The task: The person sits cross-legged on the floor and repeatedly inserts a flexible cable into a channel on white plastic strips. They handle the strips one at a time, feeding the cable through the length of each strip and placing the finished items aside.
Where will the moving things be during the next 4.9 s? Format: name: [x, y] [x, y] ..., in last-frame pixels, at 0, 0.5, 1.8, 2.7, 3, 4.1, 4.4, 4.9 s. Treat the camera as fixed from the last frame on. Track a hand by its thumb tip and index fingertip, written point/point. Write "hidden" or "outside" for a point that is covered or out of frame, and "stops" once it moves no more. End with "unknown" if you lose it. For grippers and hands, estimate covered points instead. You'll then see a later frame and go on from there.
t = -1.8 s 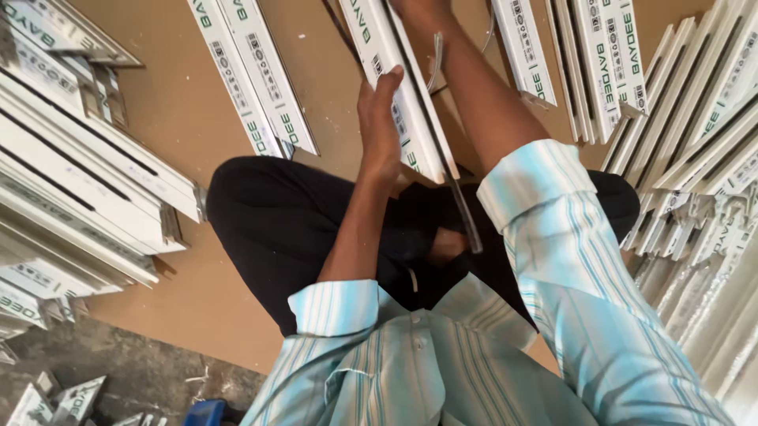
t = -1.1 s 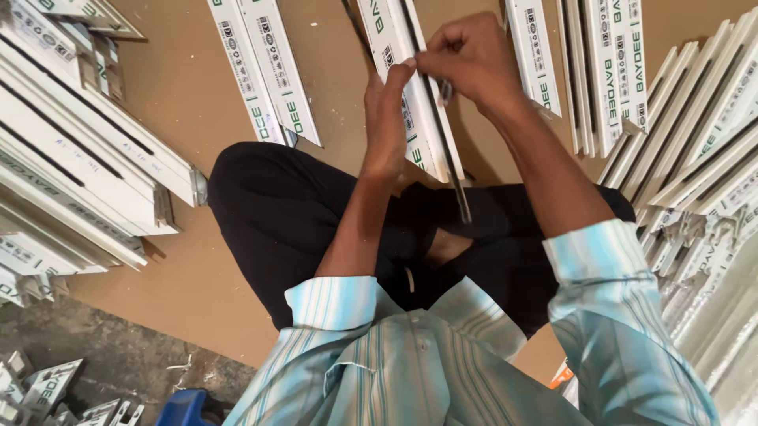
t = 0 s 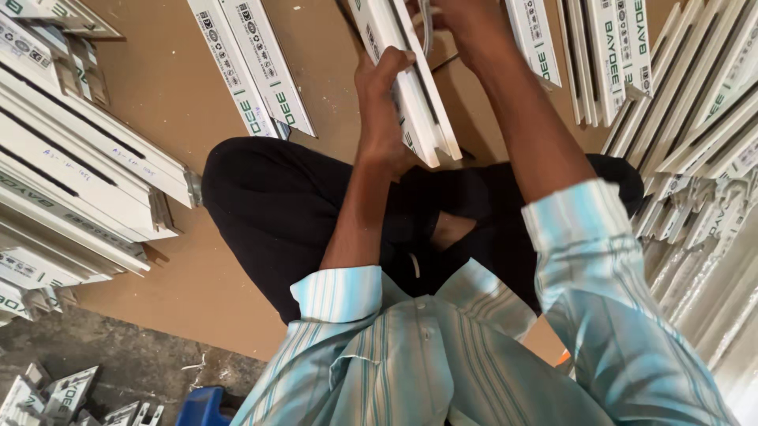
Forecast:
white plastic strip with green lettering: [397, 53] [396, 55] [393, 103] [402, 109] [402, 109] [403, 108] [404, 109] [405, 103]
dark flexible cable: [420, 77] [416, 92] hidden hidden hidden hidden hidden hidden
grey flexible cable: [426, 26] [407, 23] [436, 236] [437, 229] [436, 229] [436, 234] [436, 234] [440, 238]
left hand: [404, 58]/[409, 50] [390, 56]/[408, 59] [361, 69]/[394, 67] [365, 74]/[399, 74] [366, 73]/[401, 71] [372, 71]/[411, 72] [373, 71]/[412, 71] [384, 73]/[410, 70]
right hand: outside [412, 36]/[411, 31] [427, 211]/[419, 214] [425, 192]/[423, 203] [425, 185]/[423, 199] [423, 179]/[427, 194] [423, 176]/[426, 190] [423, 176]/[428, 167]

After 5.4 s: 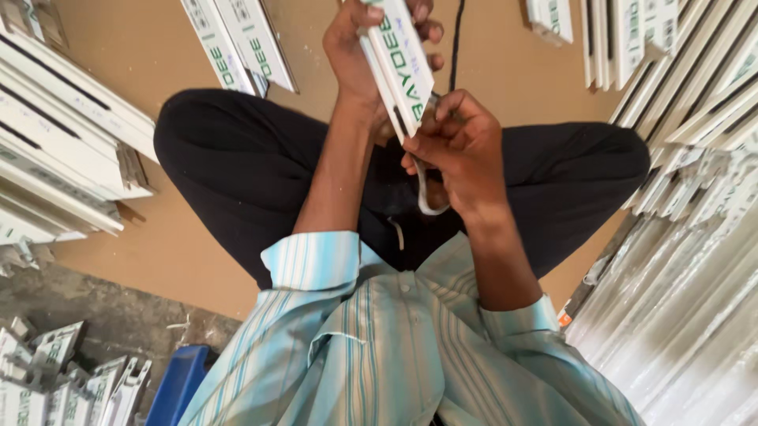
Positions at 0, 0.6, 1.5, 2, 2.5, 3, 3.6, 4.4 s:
white plastic strip with green lettering: [394, 47] outside [400, 40] [421, 38] [432, 36] [410, 19] [415, 8] [406, 5]
grey flexible cable: [424, 201] [426, 168] [409, 176] [417, 177] [470, 190] [428, 180] [461, 170] hidden
left hand: [372, 17]/[409, 10] [415, 35]/[429, 25] [407, 97]/[409, 72] outside [436, 97]/[428, 62] outside [411, 64]/[413, 44] outside
right hand: [408, 139]/[434, 122] [461, 64]/[442, 43] [414, 60]/[413, 42] [445, 91]/[444, 71] [464, 88]/[465, 64] [440, 95]/[444, 75] [461, 89]/[459, 72] [445, 90]/[448, 72]

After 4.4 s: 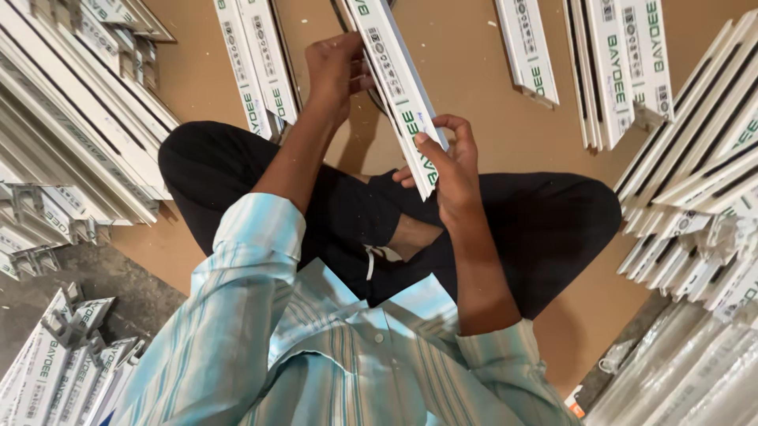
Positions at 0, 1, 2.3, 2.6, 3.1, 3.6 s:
white plastic strip with green lettering: [388, 65] [410, 97] [294, 66] [249, 43] [240, 35] [230, 29]
left hand: [360, 34]/[374, 43] [377, 54]/[383, 47] [318, 84]/[274, 41] [272, 50]/outside [257, 11]/outside [255, 26]/outside
right hand: [419, 134]/[431, 122] [431, 134]/[440, 120] [362, 177]/[398, 128] [392, 155]/[431, 112] [396, 151]/[433, 107] [399, 146]/[438, 104]

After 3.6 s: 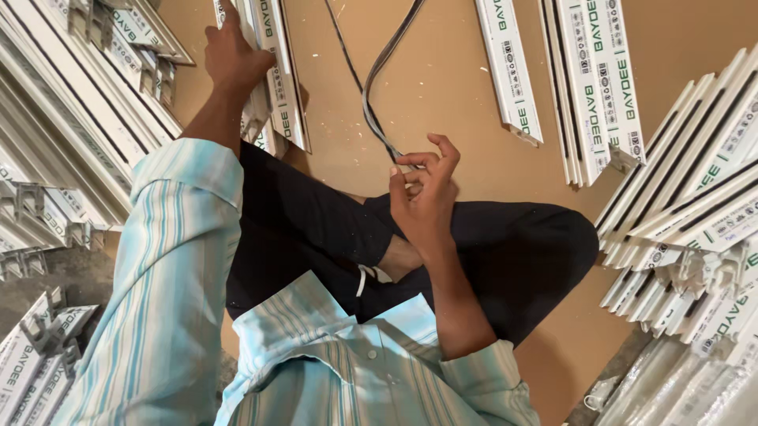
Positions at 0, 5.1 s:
right hand: [395, 171]/[433, 134] [378, 182]/[379, 161]

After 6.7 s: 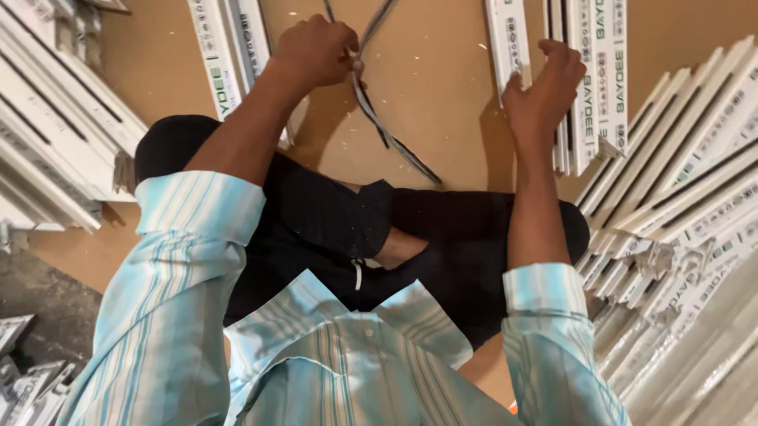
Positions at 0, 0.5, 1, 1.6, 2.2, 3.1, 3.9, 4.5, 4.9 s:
white plastic strip with green lettering: [508, 41] [488, 34] [462, 38] [375, 13] [362, 48] outside outside [373, 13] [352, 6]
grey flexible cable: [359, 77] [369, 87] [320, 23] [320, 23] [320, 23] [256, 135] [139, 188] [238, 179] [218, 157]
left hand: [354, 64]/[351, 52] [367, 77]/[362, 67] [416, 74]/[402, 82] [401, 73]/[401, 59] [361, 20]/[367, 21] outside/[412, 16] outside/[392, 8] [372, 9]/[387, 15] [345, 2]/[375, 15]
right hand: [517, 80]/[540, 51] [475, 104]/[516, 78] [445, 117]/[463, 97] [372, 81]/[387, 40] [445, 102]/[437, 72] [419, 32]/[439, 14] [401, 56]/[398, 33] [426, 117]/[423, 106] [423, 65]/[420, 66]

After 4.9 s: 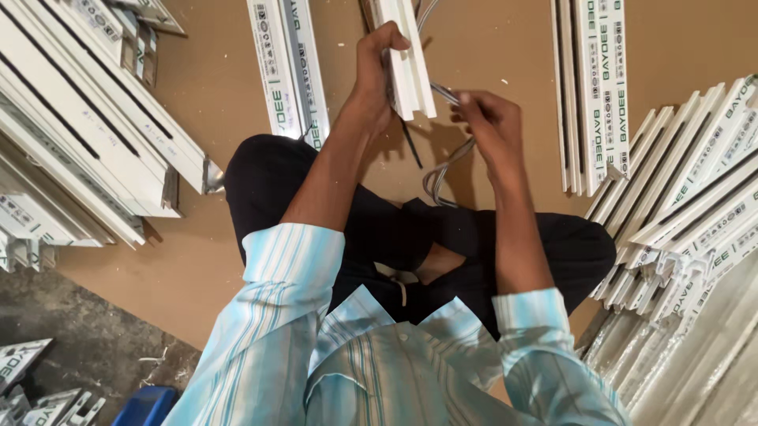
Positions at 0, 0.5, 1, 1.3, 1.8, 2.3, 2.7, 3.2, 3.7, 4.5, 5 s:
white plastic strip with green lettering: [400, 41] [401, 14] outside outside outside outside outside outside outside outside outside
grey flexible cable: [444, 169] [427, 150] [447, 146] [430, 141] [501, 195] [560, 203] [629, 222] [666, 237] [619, 235] [544, 214] [566, 223]
left hand: [401, 39]/[418, 51] [418, 46]/[426, 54] [423, 51]/[425, 64] [414, 56]/[416, 63] [391, 61]/[391, 71] [379, 57]/[380, 71] [372, 68]/[369, 73] [365, 69]/[361, 74] [371, 66]/[370, 77] [381, 65]/[384, 81] [378, 64]/[381, 79]
right hand: [462, 96]/[455, 96] [438, 22]/[432, 24] [521, 12]/outside [614, 94]/[632, 65] [487, 144]/[468, 147] [481, 159]/[473, 146] [489, 161]/[484, 155] [494, 159]/[490, 157] [491, 162]/[487, 158] [471, 164]/[470, 163] [456, 169]/[457, 166]

